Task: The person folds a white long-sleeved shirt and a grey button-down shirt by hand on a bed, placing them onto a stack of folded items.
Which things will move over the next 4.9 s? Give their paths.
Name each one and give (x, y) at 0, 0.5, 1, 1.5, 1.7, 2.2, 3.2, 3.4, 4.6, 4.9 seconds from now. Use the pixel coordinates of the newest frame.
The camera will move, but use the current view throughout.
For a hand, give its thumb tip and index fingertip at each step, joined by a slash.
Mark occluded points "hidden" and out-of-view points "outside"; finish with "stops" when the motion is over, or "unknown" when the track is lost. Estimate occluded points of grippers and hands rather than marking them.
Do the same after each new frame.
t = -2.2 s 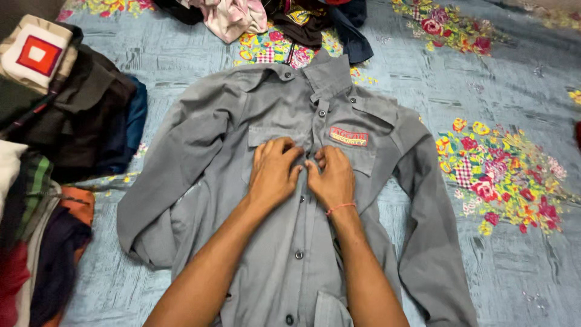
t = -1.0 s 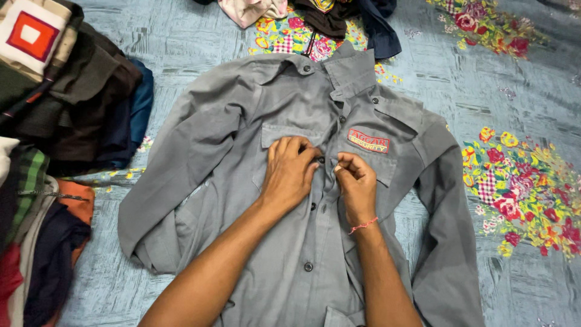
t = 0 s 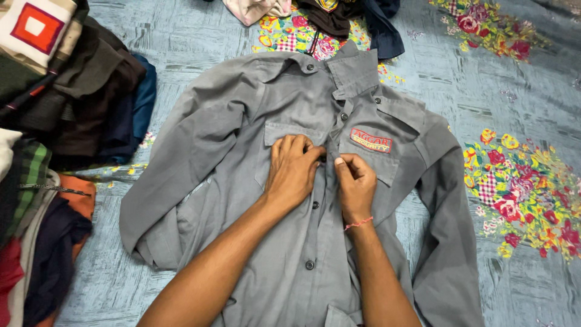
left hand: (317, 163)/(323, 153) (319, 162)/(323, 152) (323, 165)/(324, 152) (327, 164)/(328, 150) (328, 162)/(329, 150) (331, 161)/(326, 153) (321, 159)/(322, 154) (318, 160)/(319, 157) (325, 156)/(320, 159) (325, 155)/(320, 156)
right hand: (339, 160)/(335, 162) (335, 162)/(335, 162) (335, 162)/(337, 159) (336, 164)/(338, 159) (343, 163)/(339, 158) (346, 163)/(343, 158) (330, 166)/(334, 163) (328, 168)/(331, 167) (327, 168)/(330, 170) (331, 166)/(331, 171)

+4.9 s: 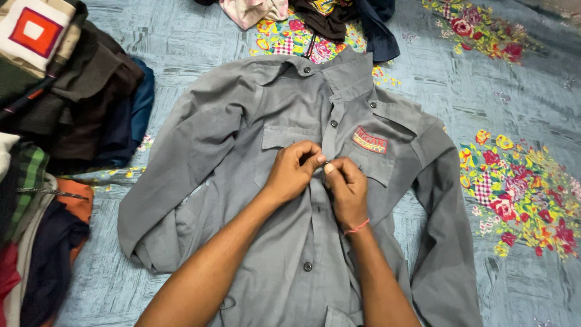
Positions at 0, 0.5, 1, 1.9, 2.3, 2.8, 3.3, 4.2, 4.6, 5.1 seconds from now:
left hand: (323, 156)/(318, 157) (323, 161)/(322, 156) (327, 188)/(340, 147) (311, 216)/(316, 202) (316, 222)/(318, 208) (319, 217)/(318, 204) (321, 218)/(320, 206) (324, 220)/(323, 209) (324, 219)/(321, 206) (326, 223)/(323, 211)
right hand: (329, 167)/(329, 173) (335, 161)/(339, 159) (324, 188)/(347, 142) (316, 219)/(327, 209) (330, 214)/(335, 206) (333, 215)/(334, 205) (329, 211)/(334, 208) (332, 215)/(335, 208) (339, 215)/(332, 208) (332, 214)/(333, 207)

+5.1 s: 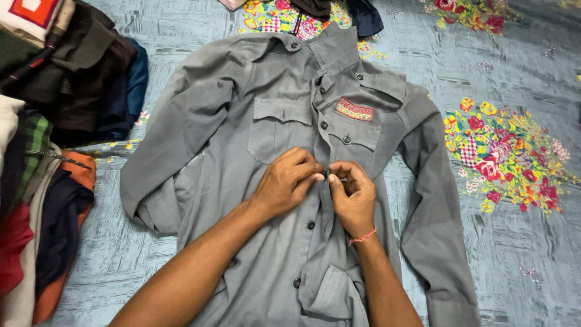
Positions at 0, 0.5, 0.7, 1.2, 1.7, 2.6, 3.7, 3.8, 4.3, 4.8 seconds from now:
grey button-down shirt: (322, 172) (322, 173) (322, 174) (318, 172) (322, 174) (318, 180) (331, 177) (337, 176) (327, 171) (328, 173)
left hand: (323, 180)/(320, 170) (320, 178)/(319, 174) (321, 181)/(317, 177) (314, 169)/(312, 173) (321, 176)/(316, 173) (295, 233)/(294, 217) (319, 231)/(322, 218) (323, 231)/(324, 218) stops
right hand: (330, 176)/(330, 168) (323, 179)/(326, 170) (325, 179)/(331, 171) (322, 179)/(329, 181) (333, 168)/(334, 162) (301, 235)/(321, 226) (336, 225)/(338, 224) (336, 227)/(340, 226) (343, 225)/(345, 222) (341, 225)/(341, 222)

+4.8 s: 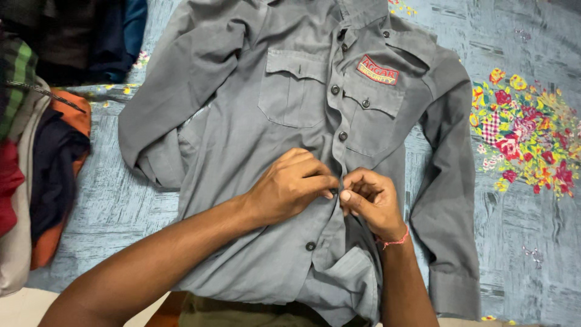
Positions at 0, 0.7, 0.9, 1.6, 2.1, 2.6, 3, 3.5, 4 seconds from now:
grey button-down shirt: (338, 136) (333, 136) (333, 136) (329, 137) (324, 138) (318, 140) (320, 142) (325, 142) (318, 143)
left hand: (328, 198)/(332, 186) (331, 202)/(329, 189) (331, 203)/(330, 189) (326, 194)/(338, 184) (326, 197)/(327, 189) (324, 202)/(326, 197) (323, 207)/(325, 202) (322, 202)/(332, 191) (322, 190)/(325, 179)
right hand: (343, 194)/(343, 190) (347, 192)/(346, 189) (348, 191)/(344, 189) (336, 200)/(337, 188) (336, 196)/(336, 187) (332, 194)/(333, 194) (336, 203)/(335, 203) (336, 199)/(342, 200) (336, 192)/(339, 195)

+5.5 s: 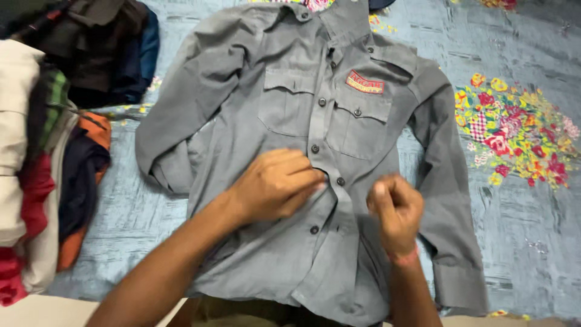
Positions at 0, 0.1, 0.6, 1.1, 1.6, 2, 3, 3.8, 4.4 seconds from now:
grey button-down shirt: (315, 149) (310, 146) (316, 140) (316, 145) (320, 154) (321, 156) (314, 160) stops
left hand: (318, 190)/(317, 179) (316, 218)/(316, 204) (308, 226)/(308, 214) (305, 258)/(307, 244) (299, 272)/(298, 265) (297, 273)/(305, 256) (304, 275)/(301, 265) (305, 281)/(300, 269) (310, 285)/(305, 267)
right hand: (367, 185)/(369, 196) (355, 220)/(361, 225) (314, 228)/(336, 224) (335, 270)/(337, 244) (332, 268)/(331, 265) (319, 276)/(324, 266) (313, 278)/(319, 273) (315, 281)/(316, 273) (309, 278)/(316, 269)

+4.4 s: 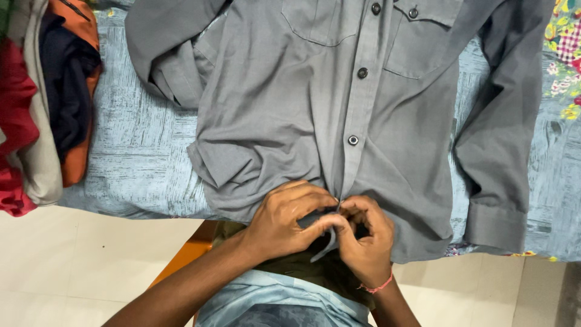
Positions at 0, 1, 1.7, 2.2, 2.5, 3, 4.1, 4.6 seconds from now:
grey button-down shirt: (362, 74) (362, 77) (364, 79) (370, 72) (365, 69) (361, 60) (356, 51) (357, 44)
left hand: (336, 224)/(332, 203) (326, 215)/(337, 193) (331, 215)/(331, 197) (299, 185)/(296, 163) (253, 164)/(244, 148) (166, 126)/(159, 115) outside outside
right hand: (333, 213)/(343, 206) (340, 212)/(345, 210) (340, 217)/(341, 219) (410, 200)/(427, 186) (444, 211)/(454, 211) (529, 195)/(532, 193) outside outside

